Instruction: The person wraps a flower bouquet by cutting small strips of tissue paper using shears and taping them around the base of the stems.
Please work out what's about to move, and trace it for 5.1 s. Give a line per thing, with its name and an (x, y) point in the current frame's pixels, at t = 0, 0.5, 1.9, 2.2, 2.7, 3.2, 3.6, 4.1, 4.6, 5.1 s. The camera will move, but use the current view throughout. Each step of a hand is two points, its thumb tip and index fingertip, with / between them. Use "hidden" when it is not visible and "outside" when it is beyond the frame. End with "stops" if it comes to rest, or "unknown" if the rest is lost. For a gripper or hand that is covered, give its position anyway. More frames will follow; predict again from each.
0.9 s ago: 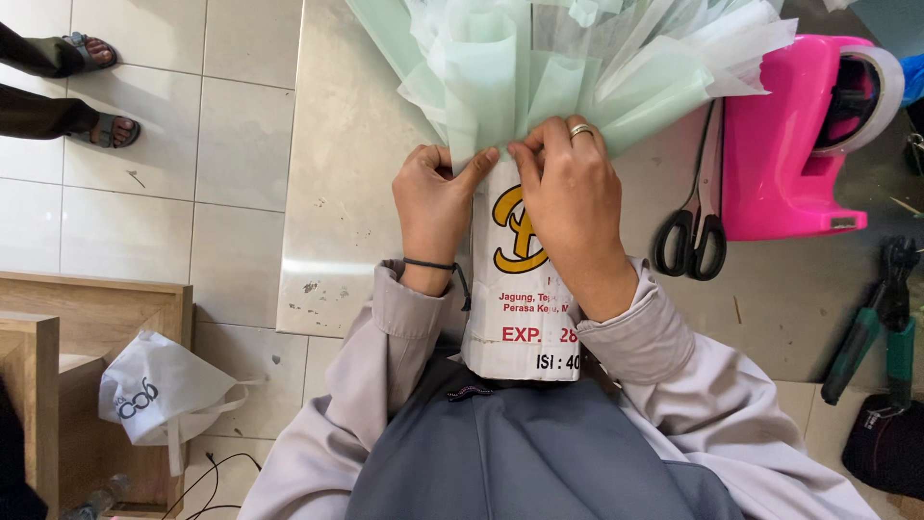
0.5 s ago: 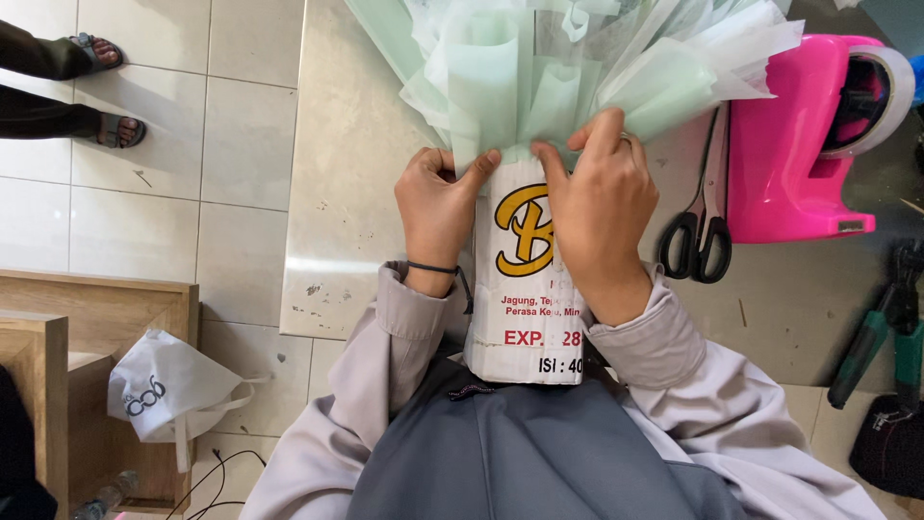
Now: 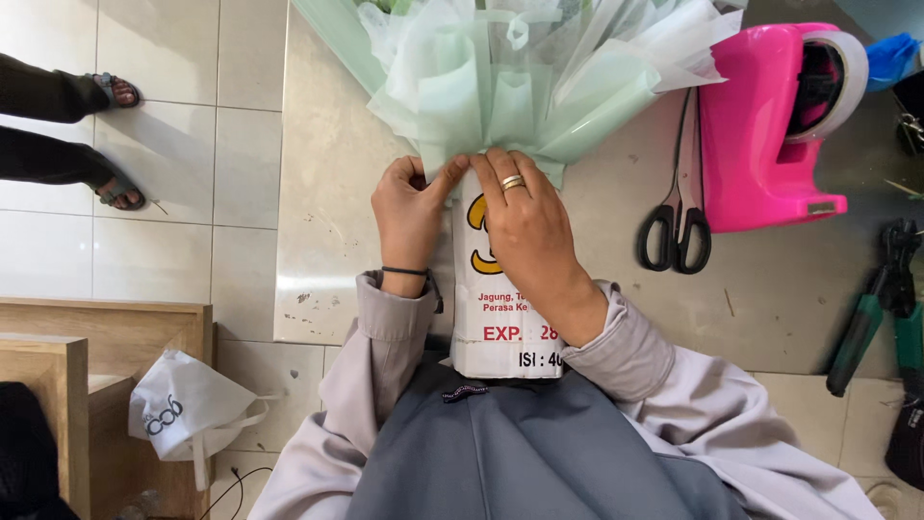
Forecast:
strip of clear tape: hidden (824, 191) (464, 179) (456, 186) (447, 189) (448, 181) (444, 178) (445, 179) (445, 179) (438, 174)
left hand: (463, 159)/(437, 187) (466, 158)/(414, 195) (462, 168)/(434, 187) (411, 201)/(405, 178) (454, 198)/(441, 203) (433, 185)/(425, 190) (424, 183)/(415, 189) (422, 181)/(416, 187) stops
right hand: (496, 186)/(474, 159) (841, 195)/(846, 195) (474, 194)/(465, 187) (467, 191)/(462, 186) (471, 178)/(462, 180) (466, 174)/(465, 171) (467, 169)/(473, 171) (463, 177)/(470, 170) (471, 169)/(465, 169) (450, 170)/(472, 164)

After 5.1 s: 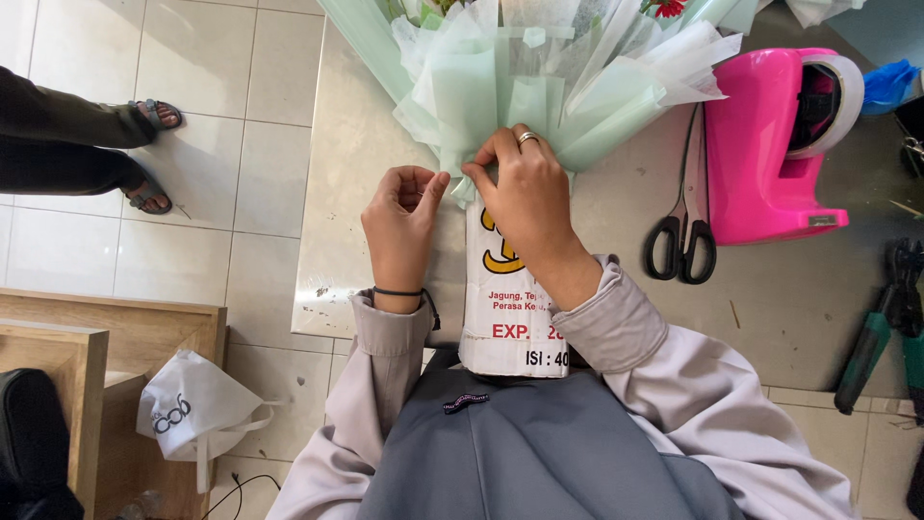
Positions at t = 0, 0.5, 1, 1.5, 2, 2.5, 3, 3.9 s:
flower bouquet in mint green wrap with cardboard base: (517, 137) (518, 137) (523, 134) (522, 134) (523, 137) (540, 138) (553, 145) (550, 141)
strip of clear tape: hidden hidden hidden hidden hidden hidden (814, 184) (591, 258)
left hand: (446, 173)/(432, 181) (440, 170)/(431, 176) (457, 170)/(455, 175) (455, 169)/(452, 169) (457, 176)/(444, 179) (461, 182)/(476, 168) (504, 201)/(539, 155) (599, 286)/(575, 222)
right hand: (467, 170)/(488, 163) (465, 169)/(489, 165) (467, 172)/(489, 167) (483, 181)/(490, 178) (486, 185)/(492, 180) (838, 184)/(847, 193) (826, 182)/(831, 185) (602, 250)/(610, 245)

